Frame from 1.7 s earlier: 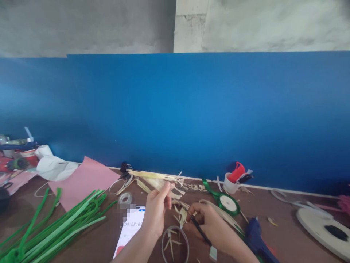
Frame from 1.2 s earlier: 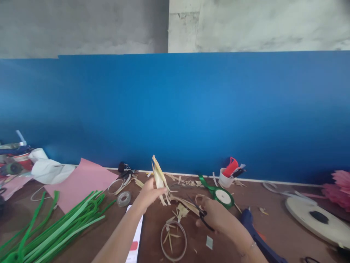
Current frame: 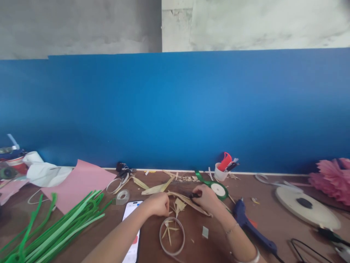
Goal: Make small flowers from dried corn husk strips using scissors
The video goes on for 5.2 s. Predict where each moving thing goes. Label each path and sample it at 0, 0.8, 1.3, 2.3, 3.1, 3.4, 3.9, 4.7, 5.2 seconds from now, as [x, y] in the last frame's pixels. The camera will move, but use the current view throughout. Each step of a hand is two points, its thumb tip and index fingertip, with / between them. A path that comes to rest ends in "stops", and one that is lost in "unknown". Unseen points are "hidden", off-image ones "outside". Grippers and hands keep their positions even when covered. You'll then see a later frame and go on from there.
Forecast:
black-handled scissors: [191, 195] [191, 195] hidden hidden [190, 184] stops
small corn husk petal: hidden [176, 194] [178, 195] [181, 195] [189, 189] [185, 194] [184, 196] [182, 195] [181, 194]
left hand: [173, 208]/[173, 206] [178, 196]/[176, 198] [182, 198]/[179, 200] [182, 196]/[179, 203] [174, 200]/[178, 203] [165, 218]/[169, 220] [165, 219]/[169, 223] [177, 197]/[182, 200] [174, 193]/[179, 197]
right hand: [192, 194]/[193, 193] [189, 193]/[190, 193] [178, 195]/[181, 198] [182, 195]/[182, 199] [189, 185]/[192, 191] [185, 191]/[188, 197] [185, 194]/[188, 199] [187, 192]/[185, 196] [185, 193]/[183, 201]

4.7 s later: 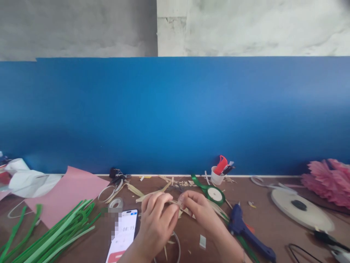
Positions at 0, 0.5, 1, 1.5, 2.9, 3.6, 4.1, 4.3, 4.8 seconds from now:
wide dried corn husk: [151, 194] [151, 194] [151, 194] [151, 194] [151, 194] [151, 194] [156, 194] [160, 190] [169, 191]
small corn husk petal: [177, 202] [176, 202] [175, 206] [175, 198] [179, 204] [178, 202] [184, 238] stops
left hand: [172, 205]/[177, 208] [170, 200]/[174, 205] [168, 204]/[171, 211] [164, 200]/[169, 200] [177, 205]/[174, 214] [172, 194]/[173, 205] [150, 204]/[152, 208] [152, 196]/[154, 201] [175, 205]/[175, 210]
right hand: [183, 199]/[181, 203] [180, 200]/[179, 209] [181, 204]/[178, 210] [189, 197]/[182, 182] [186, 203]/[180, 207] [179, 194]/[180, 205] [189, 229]/[187, 232] [184, 215]/[189, 222] [171, 200]/[171, 202]

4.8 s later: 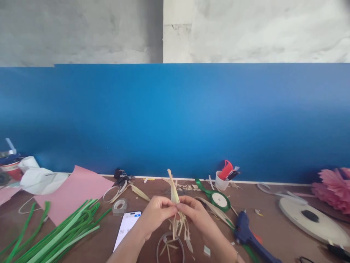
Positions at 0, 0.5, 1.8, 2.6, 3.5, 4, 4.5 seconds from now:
wide dried corn husk: [174, 194] [173, 191] [169, 182] stops
thin corn husk strip: hidden [169, 217] [175, 197] [177, 195] [177, 198] [175, 197] [170, 200]
left hand: [179, 209]/[179, 214] [172, 208]/[171, 213] [176, 201]/[173, 209] [175, 209]/[175, 216] [179, 201]/[174, 210] [177, 199]/[174, 208] [172, 200]/[170, 206]
right hand: [175, 203]/[175, 206] [186, 198]/[189, 201] [176, 185]/[179, 190] [172, 189]/[175, 193] [175, 187]/[177, 196] [173, 189]/[175, 199] [189, 186]/[188, 183]

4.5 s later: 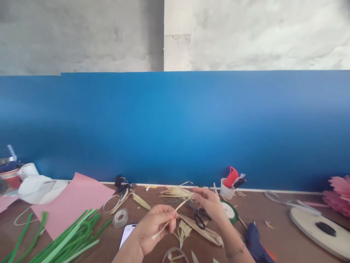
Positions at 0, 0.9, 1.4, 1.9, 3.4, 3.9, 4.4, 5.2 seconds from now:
thin corn husk strip: [175, 211] [174, 206] [178, 206] [177, 203] [179, 197] [174, 201] [173, 203] [173, 207]
left hand: [178, 212]/[175, 218] [177, 210]/[173, 219] [178, 207]/[176, 216] [173, 205]/[172, 214] [176, 204]/[177, 197] [168, 198]/[169, 208] [170, 199]/[173, 205] [174, 205]/[173, 212]
right hand: [194, 195]/[192, 192] [206, 182]/[201, 190] [179, 197]/[182, 205] [182, 195]/[184, 203] [186, 193]/[188, 201] [181, 198]/[181, 207] [179, 206]/[175, 208] [176, 211]/[174, 218]

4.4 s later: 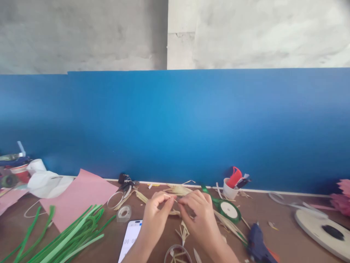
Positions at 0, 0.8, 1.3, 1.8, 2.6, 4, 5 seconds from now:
thin corn husk strip: [177, 201] [176, 205] [179, 207] [178, 207] [177, 206] [175, 210] [182, 211]
left hand: [173, 197]/[176, 203] [177, 203]/[177, 210] [176, 206]/[178, 214] [178, 207]/[178, 211] [174, 205]/[177, 211] [173, 205]/[172, 212] [178, 209]/[179, 217]
right hand: [183, 204]/[178, 206] [179, 209]/[177, 216] [181, 210]/[179, 217] [181, 206]/[179, 212] [180, 211]/[180, 215] [208, 193]/[206, 200] [195, 198]/[193, 203]

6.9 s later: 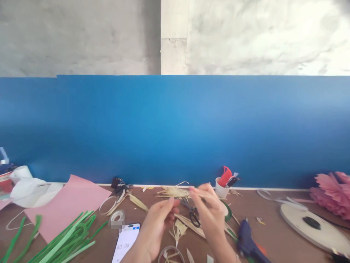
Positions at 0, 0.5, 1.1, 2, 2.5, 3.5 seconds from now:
thin corn husk strip: [182, 198] hidden hidden [191, 220] stops
left hand: [174, 197]/[177, 205] [186, 237]/[185, 242] [193, 240]/[207, 238] [186, 223]/[190, 227] [188, 221]/[186, 229] [188, 225]/[188, 233]
right hand: [192, 192]/[190, 192] [190, 228]/[182, 229] [198, 245]/[203, 252] [191, 216]/[194, 226] [192, 221]/[190, 223] [200, 219]/[196, 225]

